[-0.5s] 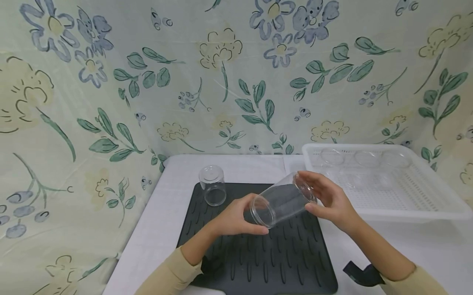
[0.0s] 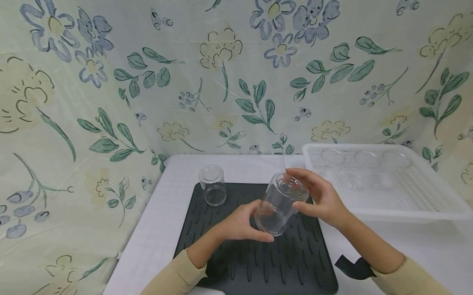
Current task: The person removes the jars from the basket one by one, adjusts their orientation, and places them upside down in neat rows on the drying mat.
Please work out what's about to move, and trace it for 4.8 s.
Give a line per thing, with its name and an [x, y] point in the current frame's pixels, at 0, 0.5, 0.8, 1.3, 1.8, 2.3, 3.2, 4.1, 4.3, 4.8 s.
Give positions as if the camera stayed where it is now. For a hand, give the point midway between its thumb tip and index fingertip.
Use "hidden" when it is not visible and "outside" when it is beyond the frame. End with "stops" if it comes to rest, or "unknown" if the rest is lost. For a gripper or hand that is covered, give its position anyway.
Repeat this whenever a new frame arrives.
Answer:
clear plastic jar: [281, 204] [278, 206] [276, 206] [273, 203] [262, 194] [249, 184] [240, 186] stops
left hand: [277, 222] [278, 223] [273, 224] [247, 233] [216, 249] [212, 253] unknown
right hand: [294, 188] [287, 191] [285, 192] [282, 189] [270, 179] [257, 171] [247, 175] [245, 177] unknown

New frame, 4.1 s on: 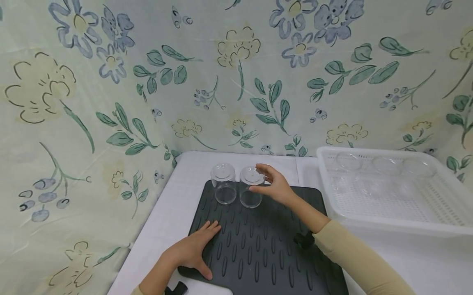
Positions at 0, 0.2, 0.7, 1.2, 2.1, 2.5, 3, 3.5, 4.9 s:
clear plastic jar: [345, 173] [345, 173] [345, 173] [345, 173] [345, 173] [345, 173] [344, 173] [346, 173] [354, 170]

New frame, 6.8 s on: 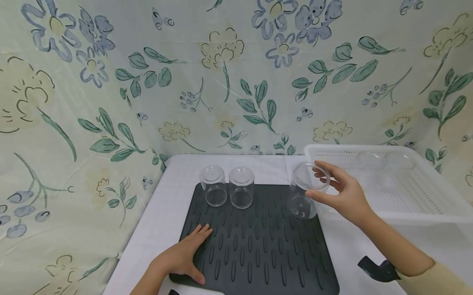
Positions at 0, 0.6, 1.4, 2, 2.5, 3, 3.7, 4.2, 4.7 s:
clear plastic jar: [307, 190] [296, 199] [284, 207] [278, 211] [275, 214] [273, 213] [270, 210] [270, 206] [276, 203]
left hand: [214, 255] [217, 251] [264, 197] [280, 199] [281, 201] [278, 200] [274, 198] [263, 193] [256, 194]
right hand: [316, 179] [305, 188] [292, 196] [287, 200] [283, 202] [282, 217] [272, 229] [282, 221] [297, 210]

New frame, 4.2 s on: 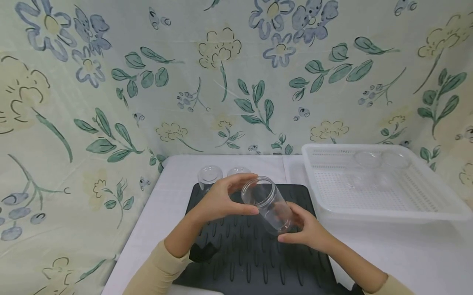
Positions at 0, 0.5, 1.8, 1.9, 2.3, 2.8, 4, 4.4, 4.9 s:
clear plastic jar: [268, 205] [274, 202] [278, 203] [278, 205] [277, 208] [274, 204] [269, 189] stops
left hand: [261, 192] [255, 193] [268, 221] [269, 223] [272, 225] [262, 226] [208, 256] unknown
right hand: [281, 220] [295, 209] [292, 189] [290, 190] [285, 192] [282, 190] [275, 176] stops

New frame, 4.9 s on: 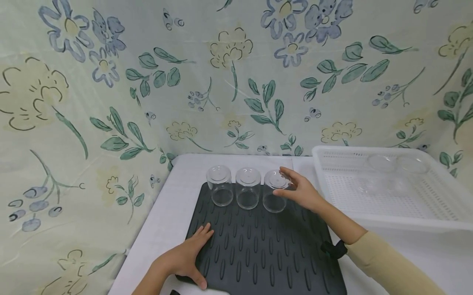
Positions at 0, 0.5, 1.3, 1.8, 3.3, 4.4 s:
right hand: [281, 180] [295, 175] [368, 169] [396, 167] [392, 162] [396, 166]

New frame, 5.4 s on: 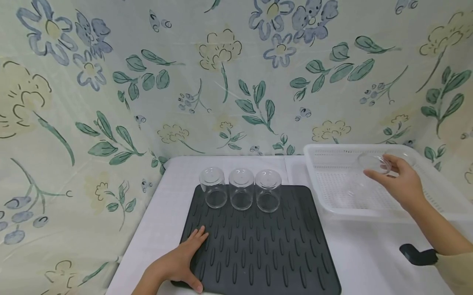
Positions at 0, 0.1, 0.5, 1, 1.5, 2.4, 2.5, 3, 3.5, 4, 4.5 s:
clear plastic jar: [363, 179] [363, 180] [362, 178] [359, 178] [350, 181] [320, 198] [318, 200] [303, 210] [297, 211] [289, 213] [283, 215]
right hand: [383, 163] [382, 163] [381, 163] [377, 166] [366, 172] [336, 190] [332, 192] [315, 201] [308, 202] [299, 204] [291, 207]

